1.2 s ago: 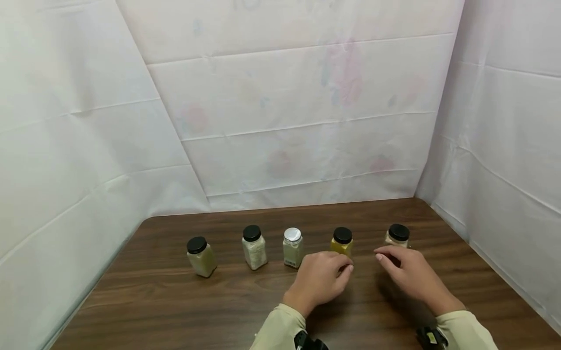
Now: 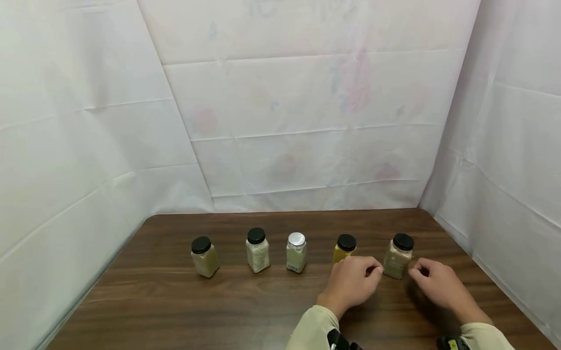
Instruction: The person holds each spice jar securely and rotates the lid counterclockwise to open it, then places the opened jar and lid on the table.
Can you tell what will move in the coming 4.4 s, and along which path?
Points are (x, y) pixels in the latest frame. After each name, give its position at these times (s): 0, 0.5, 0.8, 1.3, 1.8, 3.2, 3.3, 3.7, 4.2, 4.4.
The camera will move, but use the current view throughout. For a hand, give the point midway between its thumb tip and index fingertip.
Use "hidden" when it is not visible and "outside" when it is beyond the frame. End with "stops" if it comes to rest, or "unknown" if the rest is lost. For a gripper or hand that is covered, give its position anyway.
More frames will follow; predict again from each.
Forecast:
left hand: (378, 271) (383, 267) (383, 269) (386, 266) (388, 253) (392, 238) (392, 239) (394, 241) stops
right hand: (405, 275) (406, 263) (405, 258) (408, 257) (407, 259) (403, 259) (402, 259) (401, 259) stops

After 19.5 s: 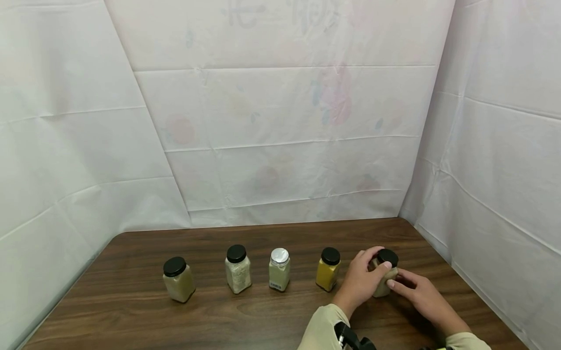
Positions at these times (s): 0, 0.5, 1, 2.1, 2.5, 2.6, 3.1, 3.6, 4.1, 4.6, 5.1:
black spice jar lid: (387, 257) (388, 257) (387, 257) (387, 257) (387, 257) (387, 256) (386, 253) (385, 252) (375, 254) (375, 264) (380, 278)
left hand: (381, 255) (377, 255) (377, 254) (382, 253) (384, 255) (384, 255) (380, 251) (379, 250) (373, 252) (374, 264) (379, 278)

